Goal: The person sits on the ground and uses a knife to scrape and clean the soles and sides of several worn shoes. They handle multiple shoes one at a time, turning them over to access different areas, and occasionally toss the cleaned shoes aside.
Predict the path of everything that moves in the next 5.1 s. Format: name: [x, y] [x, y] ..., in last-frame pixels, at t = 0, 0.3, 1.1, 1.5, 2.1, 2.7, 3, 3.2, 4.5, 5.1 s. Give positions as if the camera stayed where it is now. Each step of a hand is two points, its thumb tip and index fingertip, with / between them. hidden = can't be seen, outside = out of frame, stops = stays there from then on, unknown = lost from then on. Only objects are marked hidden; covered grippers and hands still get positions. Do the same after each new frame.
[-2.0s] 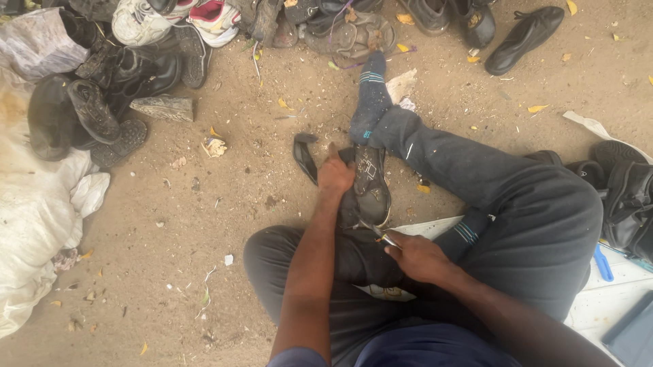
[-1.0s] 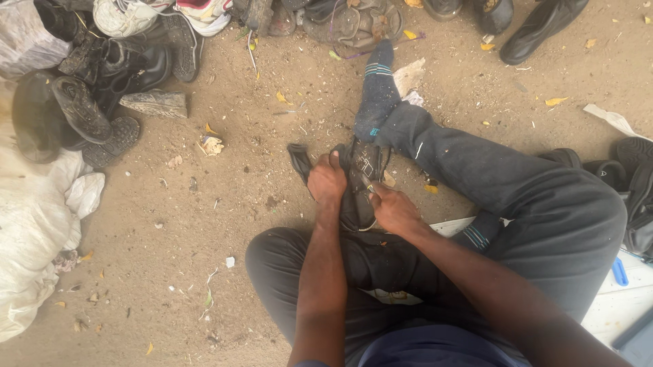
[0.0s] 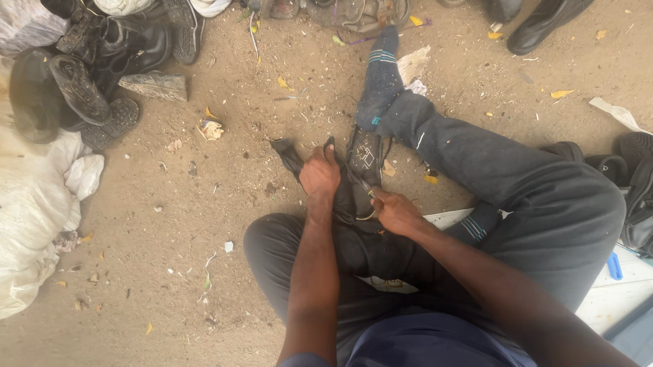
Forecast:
knife: [369, 191] [357, 175] [376, 216] [356, 191] [352, 202] [385, 194] [378, 185] [374, 186] hidden [430, 139]
black shoe upper: [324, 173] [322, 181] [323, 200] [323, 206] [320, 224] [304, 173] [295, 158] [295, 158] hidden hidden
left hand: [331, 146]/[325, 154] [328, 151]/[320, 160] [321, 180]/[310, 190] [327, 196]/[316, 208] [329, 225]/[320, 235] [283, 156]/[270, 156] [372, 189]/[347, 148] [359, 186]/[342, 146] [360, 194]/[338, 181] [342, 177]/[342, 181]
right hand: [372, 199]/[371, 192] [359, 183]/[361, 181] [381, 222]/[376, 205] [370, 201]/[365, 186] [367, 214]/[361, 200] [395, 202]/[396, 204] [389, 198]/[385, 183] [385, 197]/[380, 182] [410, 116]/[420, 93] [428, 165]/[441, 144]

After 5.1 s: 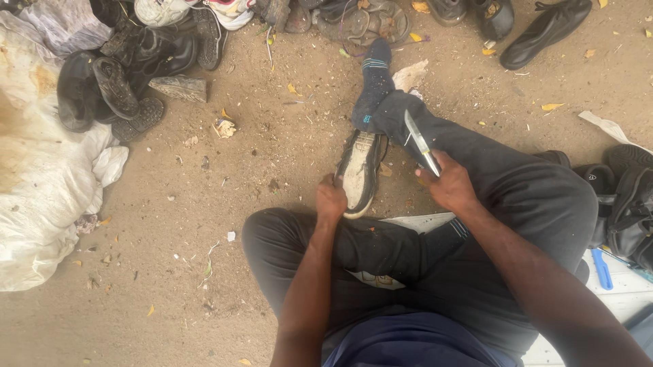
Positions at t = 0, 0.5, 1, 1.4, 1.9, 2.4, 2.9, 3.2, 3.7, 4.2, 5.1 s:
knife: [423, 146] [411, 157] [378, 176] [375, 181] [388, 173] [375, 183] [356, 188] [343, 174] [347, 175] [346, 177] [356, 186]
black shoe sole with pale underside: [360, 172] [11, 80] hidden hidden hidden hidden hidden hidden hidden hidden hidden
small grey-brown shoe: [273, 12] [273, 12] outside [305, 45] [315, 144] [317, 153] [316, 157] [315, 155] [317, 152] [322, 152] [334, 151]
left hand: [340, 178]/[340, 183] [83, 135]/[75, 129] [291, 17]/outside [311, 95]/[290, 83] [321, 170]/[306, 162] [325, 168]/[321, 162] [326, 180]/[325, 175] [328, 181]/[328, 173] [329, 178]/[329, 176] [329, 175]/[328, 174] [330, 173]/[330, 170]
right hand: [420, 169]/[433, 151] [409, 184]/[419, 165] [389, 191]/[388, 176] [386, 196]/[384, 179] [395, 190]/[397, 174] [384, 200]/[387, 188] [363, 200]/[365, 188] [352, 182]/[356, 180] [355, 190]/[355, 175] [357, 190]/[355, 178] [362, 199]/[366, 194]

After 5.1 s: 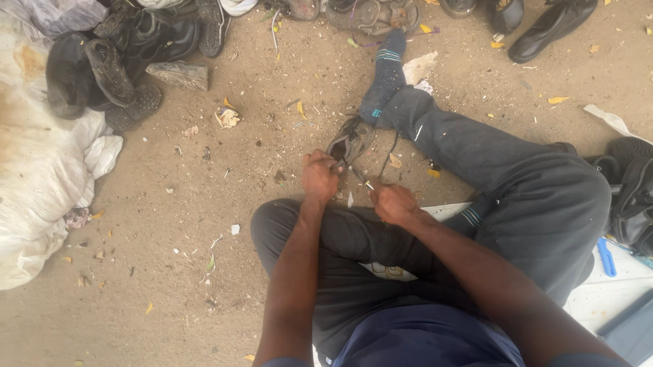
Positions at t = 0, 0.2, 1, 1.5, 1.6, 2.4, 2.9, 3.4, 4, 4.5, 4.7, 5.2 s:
knife: [364, 180] [367, 184] [379, 185] [385, 196] [383, 188] [384, 190] [379, 201] [391, 189] [379, 199] [387, 195] [392, 174] [379, 172]
small grey-brown shoe: [348, 143] [346, 146] [361, 147] [362, 147] [366, 147] [375, 154] [374, 153] [377, 153] [382, 150] [377, 158] [364, 157] [356, 152]
left hand: [339, 167]/[338, 165] [345, 174]/[342, 167] [366, 168]/[361, 170] [373, 166]/[371, 170] [375, 165]/[372, 169] [375, 160]/[376, 161] [382, 169]/[386, 166] [394, 173]/[387, 168] [398, 153]/[384, 155] [371, 179]/[373, 171] [377, 161]/[373, 159] [367, 145]/[368, 142]
right hand: [372, 194]/[374, 189] [372, 193]/[370, 182] [383, 192]/[385, 198] [383, 205]/[386, 209] [380, 193]/[382, 199] [383, 200]/[385, 200] [374, 204]/[376, 205] [388, 195]/[387, 203] [372, 201]/[370, 205] [384, 200]/[385, 206] [393, 183]/[400, 188] [382, 185]/[389, 179]

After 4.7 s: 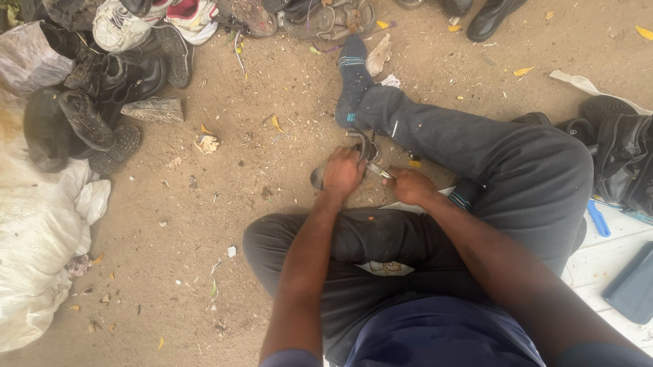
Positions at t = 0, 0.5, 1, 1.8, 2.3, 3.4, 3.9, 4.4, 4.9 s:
knife: [380, 171] [367, 171] [362, 171] [367, 172] [361, 203] [377, 206] [368, 204] [385, 179] [354, 147]
small grey-brown shoe: [349, 159] [342, 156] [339, 151] [341, 146] [340, 149] [348, 156] [347, 160] [339, 160] [339, 156]
left hand: [363, 161]/[359, 159] [351, 147]/[351, 144] [344, 143]/[344, 142] [353, 149]/[343, 142] [350, 146]/[338, 139] [351, 146]/[346, 146] [342, 149]/[343, 147] [329, 151]/[319, 151] [339, 149]/[327, 152]
right hand: [382, 180]/[390, 184] [371, 183]/[378, 177] [372, 186]/[373, 178] [375, 186]/[380, 182] [368, 217]/[374, 209] [379, 222]/[388, 213] [366, 215]/[377, 212] [390, 200]/[394, 178] [361, 153]/[359, 142]

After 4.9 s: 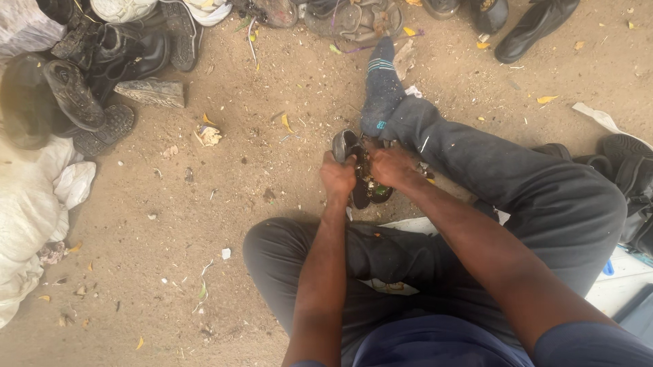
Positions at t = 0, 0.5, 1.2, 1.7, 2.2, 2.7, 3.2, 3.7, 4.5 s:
knife: [367, 155] [373, 172] [380, 185] [416, 212] [379, 191] [400, 204] [413, 226] [396, 187] [391, 194]
small grey-brown shoe: [351, 163] [352, 167] [351, 179] [348, 195] [356, 199] [352, 214] [351, 240] [339, 137] [340, 130]
small dark brown sole: [377, 177] [376, 170] [377, 160] [378, 161] [378, 161] [378, 161] [378, 161] [374, 157] [375, 164]
left hand: [353, 156]/[339, 158] [352, 161]/[339, 161] [352, 175]/[339, 178] [350, 194]/[338, 201] [357, 203]/[344, 211] [354, 222]/[343, 227] [348, 239]/[336, 239] [378, 162]/[351, 147] [351, 160]/[341, 129]
right hand: [374, 162]/[372, 150] [387, 185]/[378, 164] [397, 196]/[388, 186] [439, 225]/[425, 210] [394, 200]/[381, 186] [425, 216]/[407, 201] [435, 237]/[422, 219] [407, 199]/[402, 183] [405, 208]/[399, 188]

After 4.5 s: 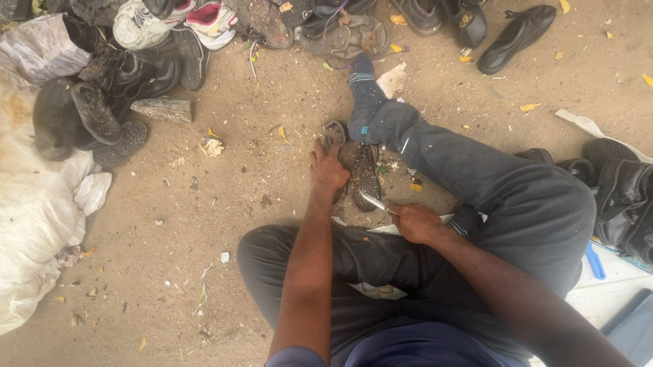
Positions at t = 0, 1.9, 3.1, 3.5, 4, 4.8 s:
knife: [380, 204] [371, 200] [365, 205] [372, 188] [380, 196] [343, 177]
dusty tan shoe: [345, 37] [345, 37] [314, 68] [289, 121] [320, 149] [310, 160]
left hand: [342, 171]/[333, 142] [223, 93]/[215, 83] [334, 89]/[328, 69] [291, 144]/[286, 130] [330, 177]/[327, 169] [324, 185]/[320, 177]
right hand: [393, 216]/[387, 197] [381, 215]/[381, 199] [372, 215]/[373, 203] [380, 204]/[380, 190] [388, 217]/[387, 205] [348, 184]/[350, 178]

